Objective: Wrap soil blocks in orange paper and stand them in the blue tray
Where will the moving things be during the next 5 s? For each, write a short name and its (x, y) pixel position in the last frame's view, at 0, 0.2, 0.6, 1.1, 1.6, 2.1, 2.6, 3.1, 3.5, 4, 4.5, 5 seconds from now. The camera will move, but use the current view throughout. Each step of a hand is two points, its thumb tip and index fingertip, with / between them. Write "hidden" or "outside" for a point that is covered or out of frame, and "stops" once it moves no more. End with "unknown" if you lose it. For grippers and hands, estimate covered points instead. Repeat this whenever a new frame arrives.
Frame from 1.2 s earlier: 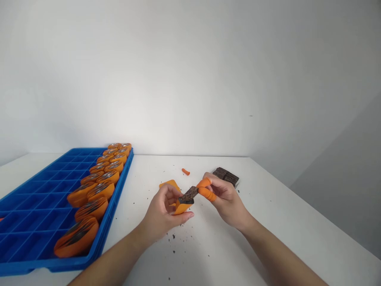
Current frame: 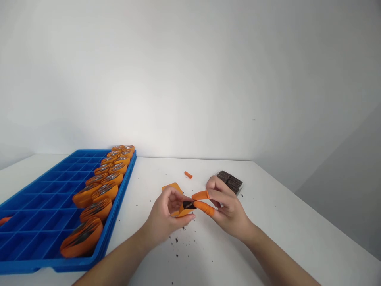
orange foil-lined paper pouch: (184, 210) (184, 209) (183, 205) (181, 209) (180, 209) (180, 210) (182, 205) (185, 202) (184, 206) (180, 210) (177, 209) (178, 217)
dark brown soil block: (189, 204) (189, 203) (187, 200) (188, 203) (186, 203) (186, 205) (192, 197) (193, 191) (190, 196) (186, 205) (180, 214) (180, 215)
left hand: (195, 216)/(183, 201) (194, 213)/(183, 202) (192, 206)/(180, 203) (191, 210)/(182, 204) (191, 211)/(181, 201) (191, 213)/(182, 202) (192, 208)/(182, 207) (194, 209)/(183, 207) (197, 215)/(184, 206) (189, 216)/(175, 213) (186, 214)/(185, 204) (191, 223)/(195, 217)
right hand: (197, 201)/(194, 201) (199, 199)/(195, 203) (206, 195)/(200, 206) (205, 197)/(202, 209) (201, 202)/(194, 209) (195, 210)/(190, 207) (200, 200)/(199, 206) (201, 196)/(202, 205) (198, 200)/(196, 205) (192, 211)/(192, 213) (188, 216)/(187, 218) (188, 217)/(186, 218)

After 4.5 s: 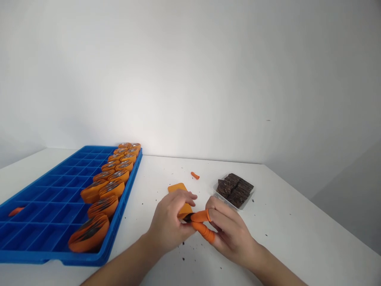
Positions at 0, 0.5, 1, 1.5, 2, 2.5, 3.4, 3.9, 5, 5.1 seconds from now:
orange foil-lined paper pouch: (185, 212) (186, 221) (187, 220) (186, 219) (190, 214) (190, 214) (191, 214) (189, 211) stops
left hand: (195, 218)/(194, 208) (200, 229)/(204, 222) (203, 223)/(197, 220) (199, 225)/(198, 219) (197, 219)/(191, 221) (199, 220)/(186, 221) (199, 222)/(190, 222) (200, 219)/(189, 221) (197, 217)/(185, 218) (197, 216)/(186, 218)
right hand: (198, 221)/(197, 223) (198, 223)/(195, 223) (196, 225)/(196, 226) (198, 224)/(197, 226) (204, 212)/(203, 217) (204, 210)/(205, 219) (204, 211)/(208, 222) (204, 209)/(206, 220) (202, 210)/(207, 220) (202, 210)/(209, 220)

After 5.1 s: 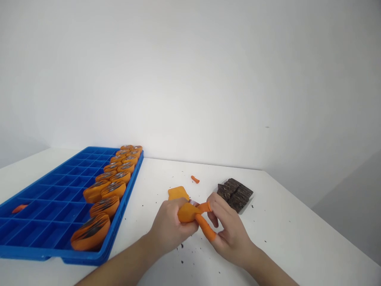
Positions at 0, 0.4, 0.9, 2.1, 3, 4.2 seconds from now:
left hand: (195, 219)/(185, 220) (196, 219)/(189, 220) (192, 217)/(187, 211) (192, 217)/(180, 186) (190, 213)/(186, 194) (186, 218)/(185, 205)
right hand: (201, 213)/(208, 223) (200, 212)/(206, 214) (200, 209)/(203, 217) (195, 207)/(197, 215) (193, 215)/(199, 220) (195, 218)/(193, 221)

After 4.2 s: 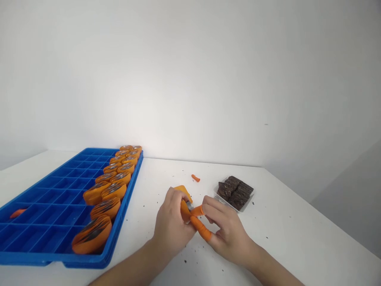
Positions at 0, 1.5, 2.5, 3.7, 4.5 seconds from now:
left hand: (188, 218)/(187, 205) (195, 213)/(186, 201) (195, 216)/(183, 198) (187, 216)/(195, 209) (188, 211)/(193, 211)
right hand: (197, 217)/(196, 220) (199, 209)/(201, 217) (197, 209)/(203, 214) (201, 208)/(201, 210) (199, 208)/(198, 210)

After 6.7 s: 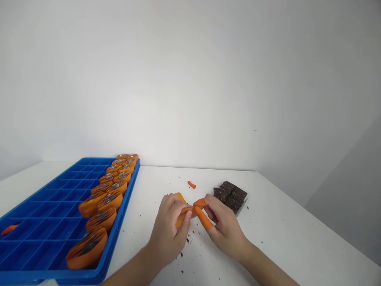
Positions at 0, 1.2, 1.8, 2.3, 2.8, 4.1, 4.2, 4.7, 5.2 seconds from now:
left hand: (187, 211)/(194, 213) (186, 211)/(191, 215) (184, 206)/(189, 208) (186, 210)/(183, 204) (193, 220)/(183, 203) (191, 230)/(180, 205) (191, 231)/(181, 205) (192, 233)/(182, 206) (193, 232)/(183, 209)
right hand: (198, 207)/(198, 215) (194, 210)/(198, 217) (197, 208)/(200, 216) (200, 205)/(214, 217) (197, 206)/(210, 217) (192, 217)/(196, 222) (192, 217)/(195, 222) (193, 218)/(201, 227) (194, 220)/(199, 227)

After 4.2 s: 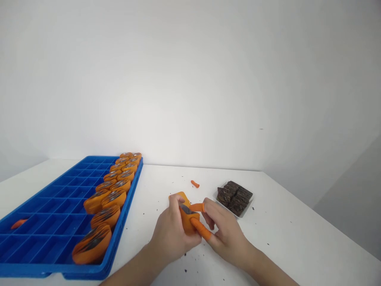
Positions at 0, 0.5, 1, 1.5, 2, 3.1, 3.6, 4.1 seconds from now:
left hand: (195, 231)/(184, 205) (196, 233)/(185, 206) (196, 232)/(186, 208) (196, 232)/(186, 208) (196, 230)/(186, 209) (195, 231)/(188, 215) stops
right hand: (196, 217)/(198, 222) (197, 218)/(205, 227) (198, 220)/(203, 227) (199, 221)/(199, 226) (197, 219)/(198, 225) (196, 219)/(198, 226) (196, 219)/(200, 228) (196, 220)/(197, 225)

